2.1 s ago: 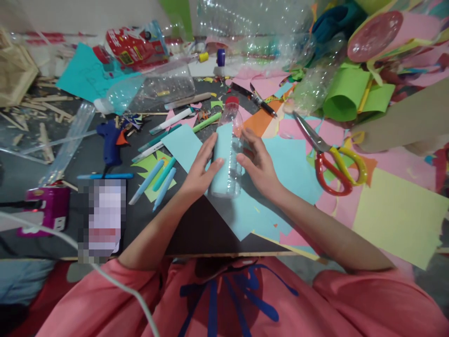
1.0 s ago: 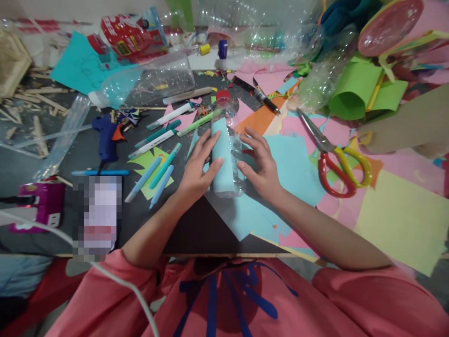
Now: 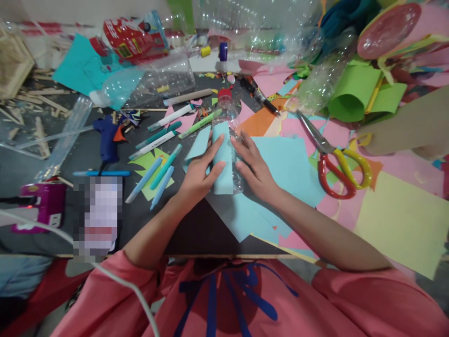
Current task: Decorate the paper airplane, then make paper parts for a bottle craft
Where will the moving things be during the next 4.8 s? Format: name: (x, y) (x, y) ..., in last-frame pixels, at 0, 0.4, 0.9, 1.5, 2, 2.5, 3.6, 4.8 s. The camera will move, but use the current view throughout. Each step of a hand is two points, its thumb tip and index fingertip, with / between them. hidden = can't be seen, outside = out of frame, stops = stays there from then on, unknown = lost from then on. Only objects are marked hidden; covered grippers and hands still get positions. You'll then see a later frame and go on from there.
clear plastic bottle with red cap: (229, 144) (229, 144) (228, 141) (225, 143) (224, 145) (224, 142) (217, 139) (220, 137)
light blue paper wrap: (222, 157) (223, 158) (223, 158) (218, 166) (217, 165) (224, 159) stops
left hand: (224, 163)/(224, 137) (224, 164)/(224, 137) (222, 159)/(215, 132) (217, 154)/(221, 139) (222, 153)/(221, 140) (213, 152)/(221, 147) (215, 153)/(218, 138) (219, 151)/(220, 141)
right hand: (235, 165)/(225, 140) (235, 166)/(222, 154) (236, 169)/(224, 157) (231, 180)/(219, 166) (231, 184)/(218, 164) (245, 168)/(230, 156) (228, 182)/(231, 151) (233, 181)/(223, 156)

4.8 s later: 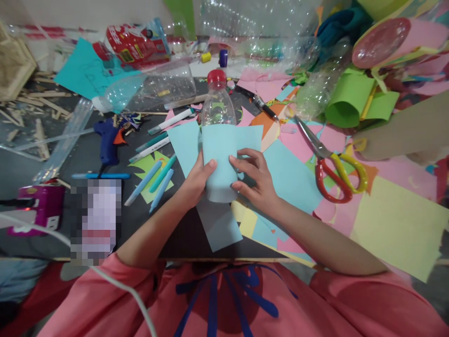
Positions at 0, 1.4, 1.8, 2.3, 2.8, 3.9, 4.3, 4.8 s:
clear plastic bottle with red cap: (220, 141) (243, 134) (244, 138) (235, 143) (230, 146) (234, 156) (234, 156) (224, 152)
light blue paper wrap: (220, 162) (236, 153) (239, 155) (233, 159) (232, 166) (236, 174) (235, 176) (228, 172)
left hand: (218, 155)/(220, 145) (226, 186)/(239, 155) (230, 193)/(250, 167) (228, 192)/(251, 170) (234, 191)/(231, 148) (231, 186)/(239, 154) (235, 189)/(237, 154) (220, 176)/(222, 161)
right hand: (232, 185)/(223, 160) (243, 167)/(232, 150) (247, 163)/(236, 154) (248, 160)/(238, 149) (244, 158)/(230, 154) (243, 165)/(225, 148) (239, 167)/(237, 146) (232, 163)/(239, 151)

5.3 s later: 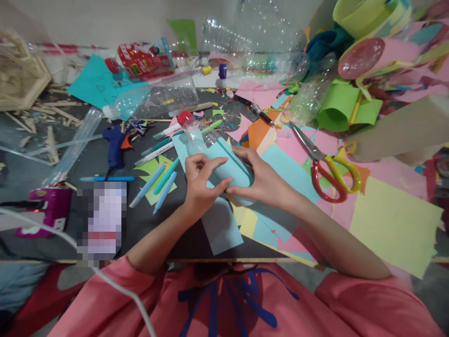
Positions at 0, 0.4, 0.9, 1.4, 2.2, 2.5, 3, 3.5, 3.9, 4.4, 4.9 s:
clear plastic bottle with red cap: (216, 158) (273, 186) (259, 201) (235, 153) (245, 168) (245, 170) (246, 171) (245, 171) (240, 171) (245, 167) (244, 166)
light blue paper wrap: (227, 168) (292, 186) (272, 195) (238, 141) (246, 154) (245, 155) (247, 157) (246, 157) (242, 156) (245, 153) (244, 151)
left hand: (233, 180)/(226, 160) (180, 158)/(193, 146) (242, 217)/(251, 181) (232, 177)/(221, 148) (239, 192)/(236, 154) (243, 197)/(233, 152) (229, 181)/(233, 158) (226, 176)/(235, 152) (225, 175)/(231, 152) (206, 159)/(213, 144) (138, 154)/(115, 148)
right hand: (224, 190)/(226, 155) (296, 198)/(265, 172) (279, 203)/(253, 190) unknown

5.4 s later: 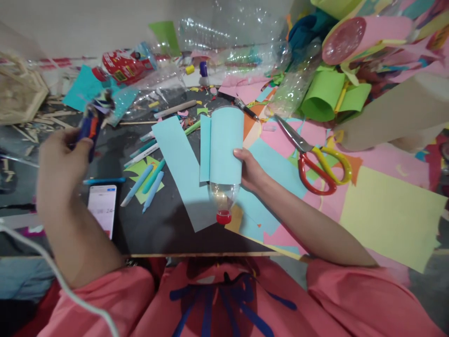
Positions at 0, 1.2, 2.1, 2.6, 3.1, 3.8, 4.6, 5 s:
clear plastic bottle with red cap: (226, 162) (241, 150) (240, 149) (240, 149) (240, 150) (238, 156) (235, 163) (234, 165)
light blue paper wrap: (225, 146) (240, 134) (241, 135) (240, 135) (240, 135) (236, 141) (232, 150) (229, 153)
dark blue hot glue gun: (91, 125) (150, 154) (176, 160) (178, 161) (176, 160) (175, 157) (162, 151) (159, 149)
left hand: (95, 145)/(94, 134) (171, 161)/(157, 150) (177, 170)/(169, 170) (179, 170)/(173, 170) (176, 170)/(171, 170) (174, 168)/(168, 172) (164, 163)/(160, 164) (162, 162)/(157, 160)
right hand: (230, 149)/(221, 152) (245, 135)/(236, 139) (244, 137)/(239, 141) (243, 138)/(238, 141) (243, 139)/(238, 141) (240, 145)/(234, 146) (235, 153)/(231, 151) (232, 157)/(229, 152)

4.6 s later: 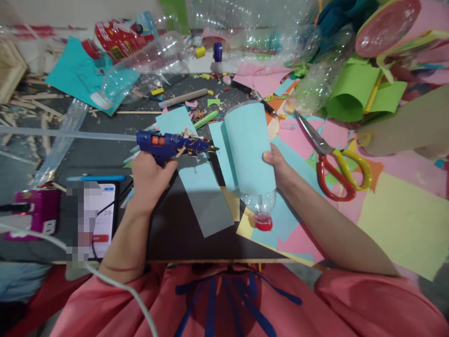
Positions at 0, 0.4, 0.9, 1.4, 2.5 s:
clear plastic bottle with red cap: (252, 164) (250, 166) (249, 168) (249, 168) (259, 149)
light blue paper wrap: (249, 149) (246, 153) (245, 155) (245, 155) (260, 133)
dark blue hot glue gun: (166, 146) (163, 144) (155, 140) (150, 138) (178, 156)
left hand: (168, 160)/(163, 161) (166, 158)/(160, 156) (161, 153)/(155, 155) (159, 153)/(155, 149) (178, 166)/(173, 166)
right hand: (257, 153)/(245, 150) (253, 158)/(244, 151) (254, 161)/(245, 158) (256, 161)/(247, 160) (270, 139)/(251, 137)

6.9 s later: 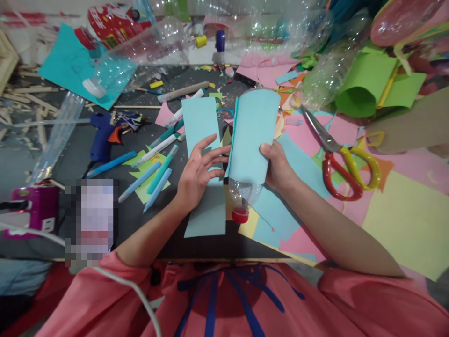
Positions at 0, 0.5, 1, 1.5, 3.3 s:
clear plastic bottle with red cap: (250, 154) (260, 145) (258, 146) (252, 155) (260, 154)
light blue paper wrap: (253, 138) (264, 129) (262, 130) (255, 139) (259, 135)
left hand: (202, 149)/(216, 138) (206, 163)/(218, 142) (221, 178)/(242, 152) (223, 181)/(240, 147) (231, 198)/(248, 157)
right hand: (259, 144)/(244, 140) (272, 134)/(251, 134) (271, 134)/(248, 136) (262, 147)/(243, 138) (271, 136)/(243, 145)

